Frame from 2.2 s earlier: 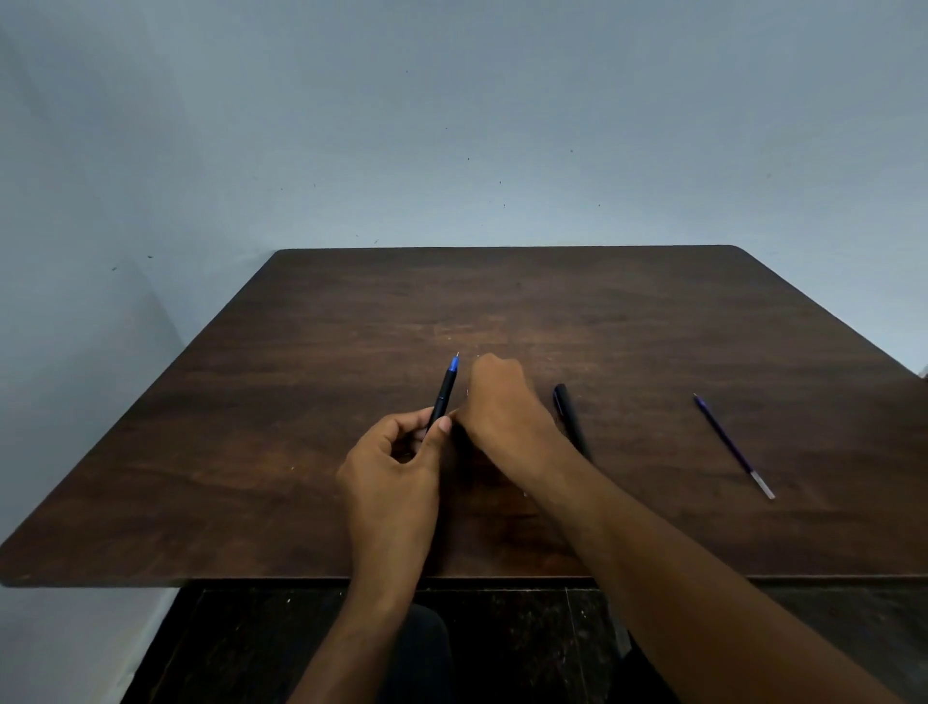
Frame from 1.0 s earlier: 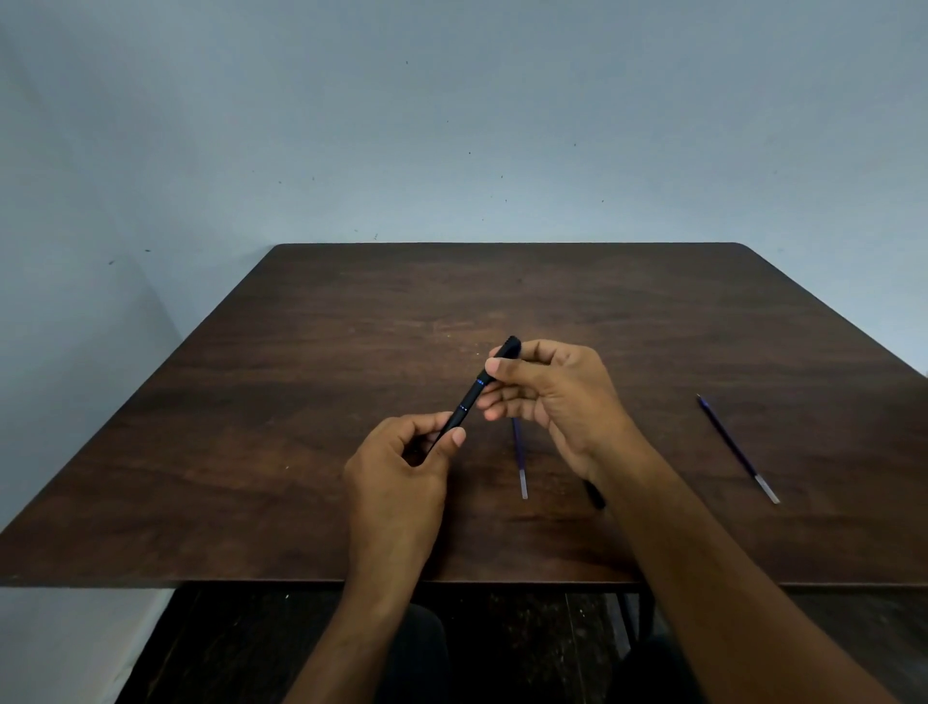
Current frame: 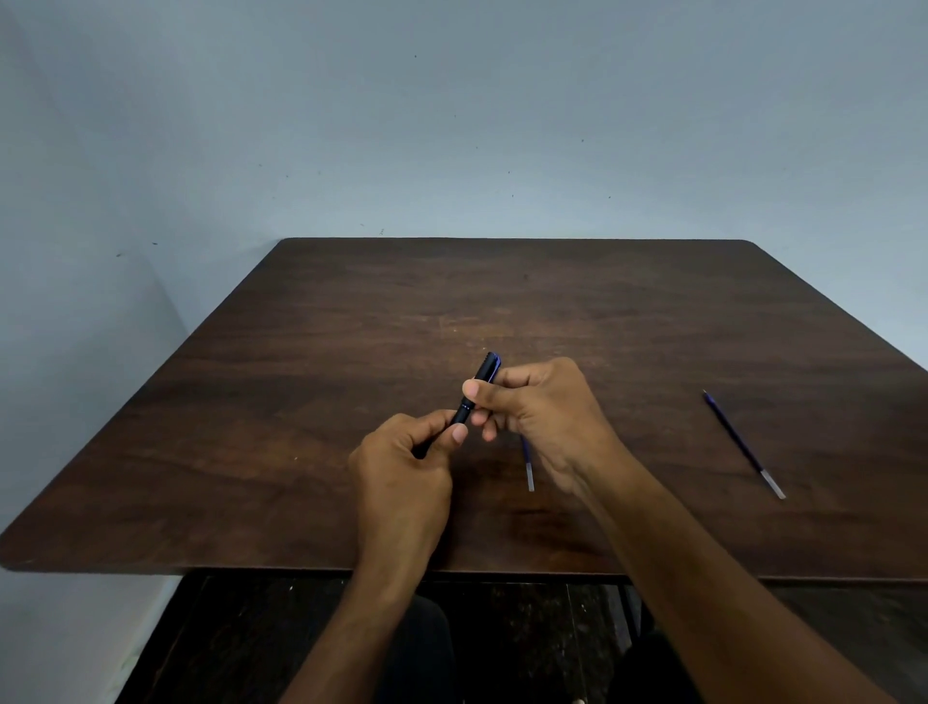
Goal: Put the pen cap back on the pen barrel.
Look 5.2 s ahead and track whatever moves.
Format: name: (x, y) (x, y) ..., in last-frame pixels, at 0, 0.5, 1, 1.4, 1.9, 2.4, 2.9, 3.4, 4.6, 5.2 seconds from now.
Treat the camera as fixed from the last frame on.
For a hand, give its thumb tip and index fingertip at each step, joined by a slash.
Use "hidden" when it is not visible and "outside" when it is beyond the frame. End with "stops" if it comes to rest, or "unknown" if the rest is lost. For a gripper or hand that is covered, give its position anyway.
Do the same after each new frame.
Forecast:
black pen body with blue tip: (448, 427) (459, 424) (421, 419) (402, 429) (411, 431) (411, 446) (411, 463) stops
black pen cap: (484, 375) (478, 374) (423, 383) (405, 400) (415, 402) stops
black pen barrel: (582, 439) (582, 439) (582, 439) (582, 439) (582, 439) (596, 454) (607, 467) (636, 460) hidden (703, 448)
black pen cap: (570, 396) (570, 396) (570, 396) (570, 396) (570, 396) (572, 396) (574, 395) (570, 375) (563, 368) (564, 353)
left hand: (458, 424)/(456, 405) (472, 419)/(470, 403) (433, 413)/(428, 436) (419, 420)/(403, 437) (427, 419)/(398, 424) (433, 401)/(429, 415) (532, 397)/(531, 406) (543, 388)/(547, 389) (561, 366)/(562, 368) (561, 345)/(542, 344)
right hand: (469, 387)/(469, 400) (465, 386)/(470, 400) (436, 388)/(443, 397) (449, 398)/(447, 405) (442, 417)/(439, 422) (477, 391)/(478, 402) (563, 401)/(594, 407) (573, 394)/(585, 413) (575, 380)/(564, 407) (634, 400)/(604, 419)

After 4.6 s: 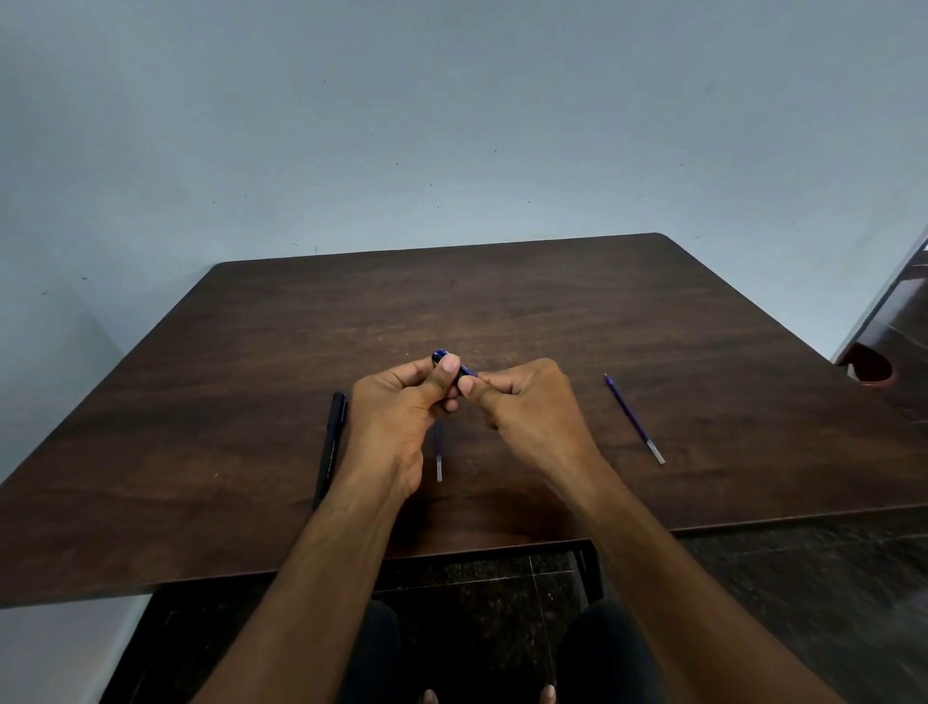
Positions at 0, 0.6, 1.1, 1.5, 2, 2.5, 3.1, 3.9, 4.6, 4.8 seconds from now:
black pen barrel: hidden (537, 421) (582, 439) (578, 448) (560, 434) (551, 428) (542, 429) (526, 430) stops
black pen cap: (450, 364) (455, 351) (493, 392) (491, 408) stops
black and blue pen tip section: hidden (496, 385) (528, 382) (523, 390) (512, 364) (496, 362) (490, 362) (477, 360) stops
left hand: (454, 362)/(457, 365) (454, 344)/(443, 345) (509, 375)/(491, 377) (508, 388)/(481, 387) (504, 365)/(526, 362) (504, 356)/(501, 371) (504, 350)/(495, 360) (495, 343)/(486, 364) (489, 350)/(483, 353) (476, 346)/(487, 333)
right hand: (466, 374)/(460, 400) (519, 387)/(496, 407) (547, 398)/(524, 415) (543, 410)/(520, 425) (529, 389)/(496, 405) (514, 386)/(492, 405) (510, 386)/(488, 404) (498, 386)/(478, 398) (498, 385)/(478, 394) (501, 385)/(482, 390)

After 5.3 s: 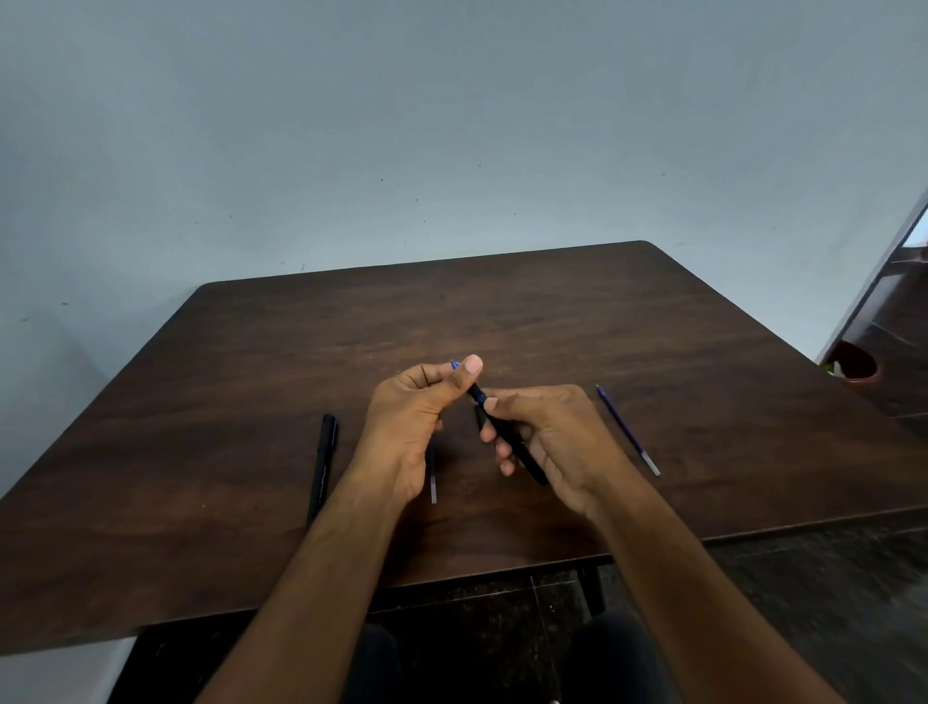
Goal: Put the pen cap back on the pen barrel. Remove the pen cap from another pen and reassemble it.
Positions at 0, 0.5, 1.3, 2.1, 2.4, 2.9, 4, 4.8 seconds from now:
black pen barrel: (519, 447) (526, 445) (539, 453) (559, 456) (541, 456) (521, 433) (533, 418) (573, 422)
black and blue pen tip section: (468, 382) (481, 377) (476, 368) hidden hidden (481, 462) stops
blue ink cartridge: hidden hidden (496, 395) (518, 386) (524, 379) (563, 365) (596, 370) (625, 430)
left hand: (480, 358)/(467, 372) (475, 366)/(487, 365) (475, 344)/(472, 356) (511, 442)/(487, 441) (498, 440)/(478, 442) (526, 408)/(520, 415) (539, 417)/(545, 402) (581, 420)/(579, 403)
right hand: (491, 404)/(475, 401) (498, 402)/(482, 403) (504, 408)/(491, 417) (531, 406)/(516, 414) (534, 402)/(516, 410) (552, 389)/(538, 391) (601, 363)/(596, 369) (610, 401)/(631, 411)

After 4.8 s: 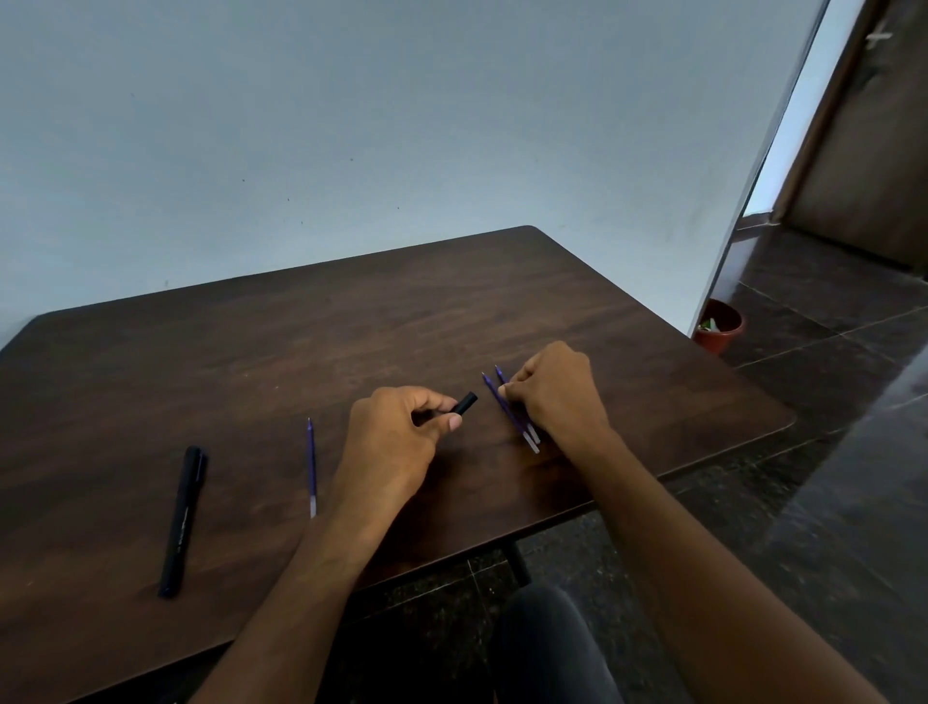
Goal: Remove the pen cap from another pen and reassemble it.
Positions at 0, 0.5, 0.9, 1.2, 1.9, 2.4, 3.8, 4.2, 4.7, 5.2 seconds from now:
black pen barrel: (451, 414) (444, 415) (360, 413) (288, 421) (258, 436) (250, 452) (298, 442) (299, 443) (303, 444) (287, 452)
blue ink cartridge: (510, 412) (511, 413) (501, 415) (492, 418) stops
blue ink cartridge: (312, 467) (312, 467) (312, 467) (312, 467) (287, 491) (268, 426) (303, 397) (283, 418) (303, 417) (295, 424)
left hand: (457, 411)/(456, 394) (448, 411)/(449, 393) (366, 413)/(366, 395) (291, 418)/(287, 401) (265, 434)/(259, 424) (252, 454)/(250, 440) (301, 444)/(312, 417) (307, 444)/(316, 418) (323, 443)/(324, 418) (303, 450)/(305, 425)
right hand: (495, 386)/(516, 392) (490, 388)/(513, 400) (488, 378)/(484, 394) (364, 415)/(369, 426) (309, 444)/(317, 431) (284, 408)/(316, 428) (331, 410)/(332, 421) (359, 384)/(354, 386) (347, 392)/(354, 397) (342, 468)/(383, 463)

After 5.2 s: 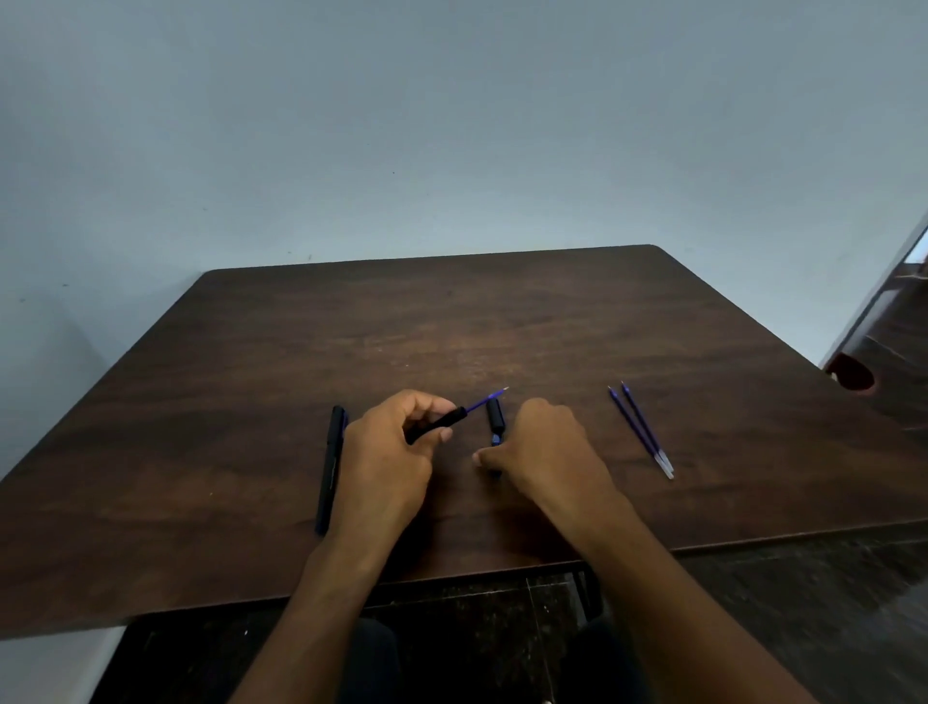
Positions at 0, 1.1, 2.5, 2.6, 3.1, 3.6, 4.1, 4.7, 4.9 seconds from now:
black pen barrel: (434, 427) (437, 428) (450, 427) stops
black and blue pen tip section: (496, 446) (536, 379) (508, 401) (509, 401) (513, 405) (507, 403) stops
left hand: (446, 428)/(453, 406) (449, 431)/(457, 405) (461, 429)/(468, 400) (463, 429)/(471, 402) stops
right hand: (472, 453)/(514, 456) (531, 384)/(519, 385) (504, 408)/(496, 408) (505, 407)/(496, 408) (501, 403)/(500, 419) (500, 402)/(498, 407) (498, 413)/(492, 401) (492, 408)/(486, 403) (488, 402)/(487, 413)

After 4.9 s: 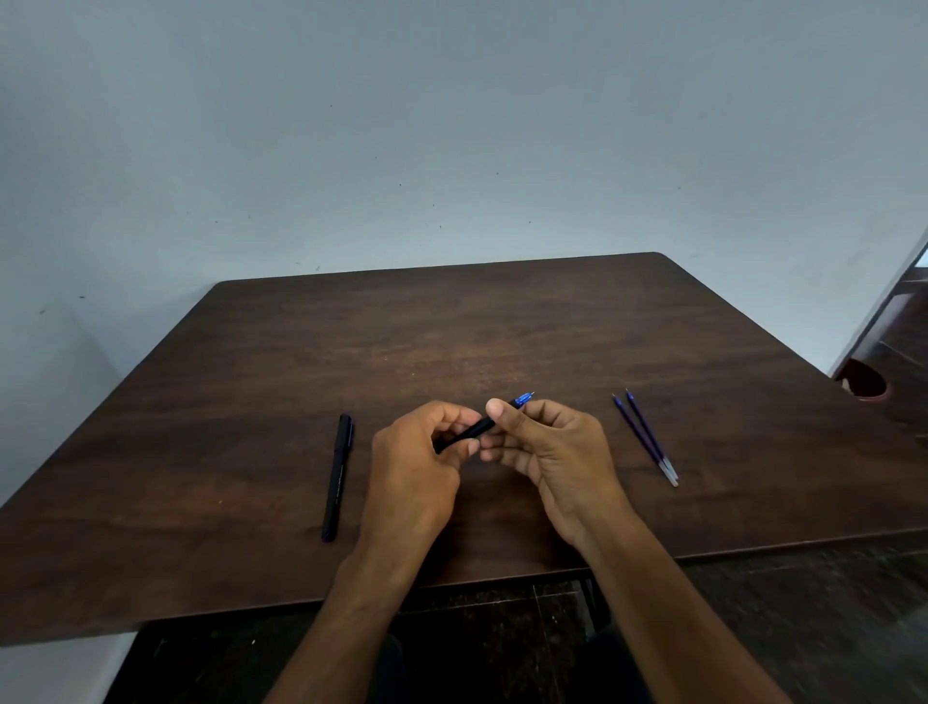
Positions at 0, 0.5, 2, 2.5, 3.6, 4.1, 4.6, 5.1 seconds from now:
black pen barrel: (458, 437) (458, 438) (451, 434) (452, 434) (461, 436) (458, 442) (440, 432) (443, 438)
black and blue pen tip section: (510, 408) (509, 406) (505, 399) (506, 396) (503, 397) (498, 406) (473, 394) (473, 398)
left hand: (473, 439)/(479, 410) (473, 439)/(479, 411) (472, 435)/(473, 408) (475, 436)/(477, 410) (472, 443)/(478, 416) (469, 451)/(473, 424) (446, 438)/(445, 414) (447, 443)/(446, 418)
right hand: (491, 410)/(490, 421) (492, 414)/(489, 416) (484, 419)/(480, 418) (485, 415)/(480, 417) (489, 413)/(479, 411) (490, 416)/(479, 408) (517, 404)/(518, 404) (490, 420)/(506, 406)

